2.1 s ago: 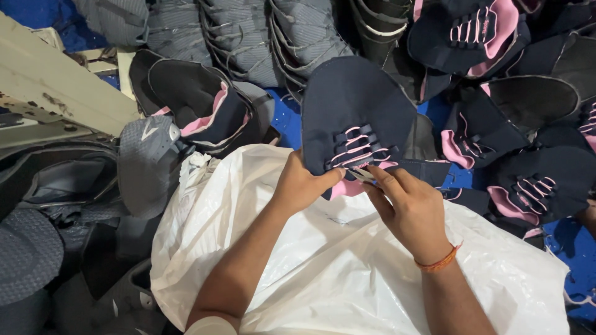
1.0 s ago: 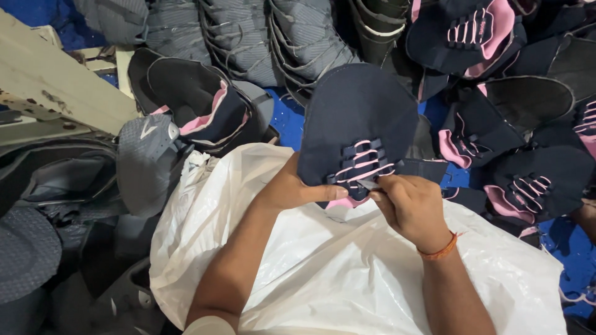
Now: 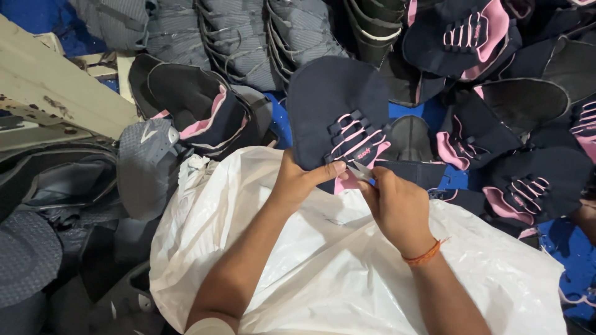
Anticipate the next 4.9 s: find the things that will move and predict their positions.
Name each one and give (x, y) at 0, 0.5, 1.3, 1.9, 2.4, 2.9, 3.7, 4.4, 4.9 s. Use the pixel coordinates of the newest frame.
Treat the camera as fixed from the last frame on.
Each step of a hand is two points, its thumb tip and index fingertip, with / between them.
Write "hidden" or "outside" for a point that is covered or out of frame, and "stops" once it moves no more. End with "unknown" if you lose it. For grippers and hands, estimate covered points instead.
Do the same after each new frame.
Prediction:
navy shoe upper with pink laces: (343, 126) (339, 125) (339, 125) (359, 136) (351, 139) (358, 135) (371, 158) (362, 144) (374, 150)
red-handled thread snips: (365, 173) (370, 176) (392, 165) (423, 169) (421, 181) (412, 177) (443, 170) (411, 183) (438, 165)
left hand: (341, 165)/(341, 158) (339, 163)/(339, 153) (338, 163)/(335, 147) (344, 174)/(342, 150) (329, 173)/(332, 142) (335, 161)/(335, 144) (351, 193)/(343, 198) (351, 164)/(356, 168) (296, 142)/(277, 112)
right hand: (357, 185)/(374, 172) (363, 183)/(377, 174) (387, 173)/(391, 169) (392, 176)/(408, 170) (388, 187)/(410, 179) (391, 178)/(410, 170) (399, 180)/(400, 160) (382, 171)/(396, 162) (402, 167)/(408, 151)

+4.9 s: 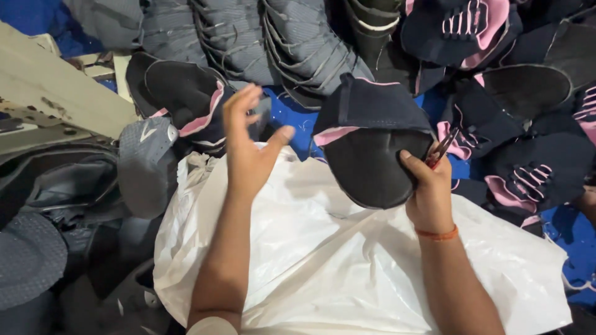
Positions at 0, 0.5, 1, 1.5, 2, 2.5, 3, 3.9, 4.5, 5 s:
navy shoe upper with pink laces: (372, 138) (363, 160) (359, 179) (390, 137) (347, 164) (357, 170) (355, 126) (382, 135) (361, 149) (363, 152)
red-handled thread snips: (440, 151) (435, 165) (440, 186) (442, 151) (430, 153) (437, 164) (454, 180) (434, 176) (402, 188) (405, 186)
left hand: (291, 131)/(271, 101) (324, 146)/(304, 115) (322, 160)/(303, 133) (373, 214)/(380, 154) (302, 147)/(305, 134) (316, 145)/(321, 133) (348, 163)/(343, 136) (351, 156)/(328, 122) (355, 162)/(350, 161) (367, 171)/(366, 158)
right hand: (402, 154)/(408, 137) (390, 173)/(396, 145) (391, 190)/(401, 155) (416, 149)/(419, 141) (408, 165)/(402, 138) (421, 168)/(406, 146) (418, 157)/(440, 146) (397, 171)/(416, 152) (370, 185)/(384, 169) (373, 181)/(386, 163)

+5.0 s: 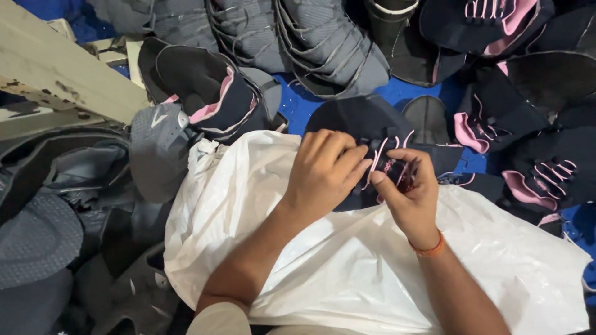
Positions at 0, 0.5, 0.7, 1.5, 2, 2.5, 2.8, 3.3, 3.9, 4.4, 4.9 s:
navy shoe upper with pink laces: (365, 144) (358, 149) (357, 158) (361, 148) (367, 147) (366, 141) (373, 137) (372, 144) (381, 137) (373, 142) (370, 146)
red-handled thread snips: (408, 181) (399, 187) (389, 188) (386, 197) (401, 185) (417, 173) (426, 166) (425, 166) (441, 167) (434, 170) (422, 178)
left hand: (367, 164)/(366, 151) (360, 164)/(357, 162) (344, 142)/(342, 144) (358, 161)/(358, 152) (365, 184)/(369, 180) (371, 174)/(377, 162) (379, 187)/(384, 178) (381, 197)/(382, 194) (383, 181)/(383, 176) (386, 182)/(383, 176) (382, 176)/(378, 163)
right hand: (375, 175)/(390, 156) (369, 182)/(385, 162) (363, 188)/(376, 167) (374, 183)/(388, 151) (393, 172)/(410, 142) (401, 161)/(413, 137) (406, 157)/(417, 136) (406, 158)/(415, 139) (417, 158)/(428, 140) (404, 163)/(419, 144) (396, 169)/(413, 149)

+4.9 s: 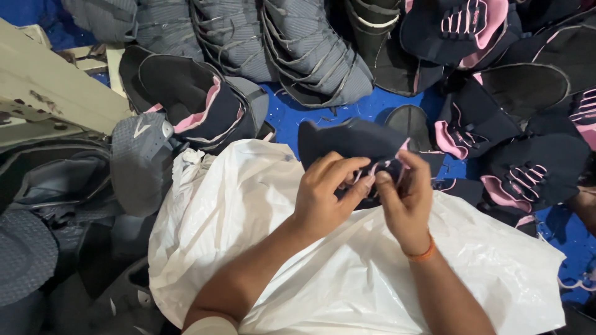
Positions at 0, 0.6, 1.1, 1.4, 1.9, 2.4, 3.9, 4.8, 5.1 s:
red-handled thread snips: (407, 182) (410, 177) (422, 171) (419, 174) (434, 174) (429, 177) (424, 181) (431, 174) (429, 173)
left hand: (370, 182)/(366, 169) (370, 186)/(370, 179) (362, 175)/(358, 169) (365, 182)/(361, 180) (362, 174)/(354, 167) (349, 170)/(343, 168) (370, 177)/(362, 171) (356, 204)/(367, 188) (378, 198)/(372, 186)
right hand: (382, 174)/(397, 154) (388, 170)/(395, 154) (390, 166)/(399, 151) (392, 167)/(402, 152) (404, 166)/(415, 151) (394, 174)/(410, 152) (391, 173)/(408, 153) (399, 168)/(412, 148) (398, 168)/(410, 147)

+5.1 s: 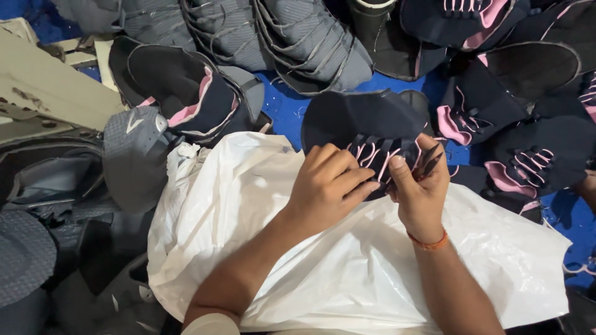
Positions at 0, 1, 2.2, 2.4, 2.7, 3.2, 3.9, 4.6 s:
navy shoe upper with pink laces: (365, 138) (366, 141) (361, 143) (360, 143) (361, 143) (360, 146) (352, 143) (356, 141)
red-handled thread snips: (428, 162) (420, 164) (418, 164) (415, 166) (416, 166) (411, 166) stops
left hand: (376, 189)/(370, 176) (370, 189)/(369, 179) (366, 174)/(357, 165) (355, 169)/(350, 168) (349, 166)/(344, 162) (366, 183)/(360, 182) (363, 165)/(369, 148) (363, 167)/(376, 150)
right hand: (396, 157)/(409, 135) (393, 157)/(403, 139) (391, 158)/(400, 139) (388, 160)/(398, 140) (390, 160)/(400, 140) (390, 159)/(394, 143) (376, 162)/(382, 144) (387, 156)/(391, 142)

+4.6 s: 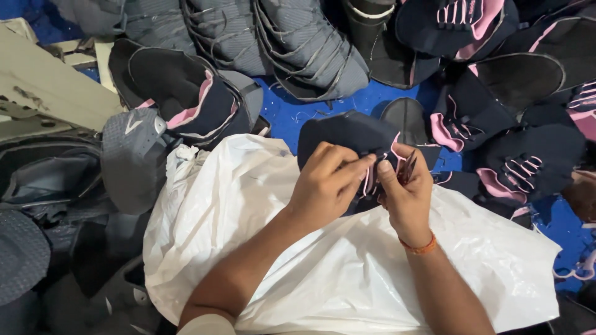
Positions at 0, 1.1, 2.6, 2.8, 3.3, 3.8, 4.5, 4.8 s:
red-handled thread snips: (407, 168) (428, 160) (416, 163) (405, 167) (425, 160) (417, 158) (417, 155) (411, 159)
left hand: (361, 172)/(374, 156) (347, 159)/(342, 152) (359, 166)/(350, 162) (338, 146)/(332, 148) (350, 189)/(355, 178) (362, 189)/(353, 180) (365, 181)/(364, 177) (365, 172)/(360, 172)
right hand: (384, 162)/(388, 149) (403, 154)/(407, 143) (392, 155)/(398, 143) (382, 160)/(388, 147) (401, 152)/(401, 141) (396, 152)/(393, 142) (397, 146)/(394, 155) (390, 153)/(384, 145)

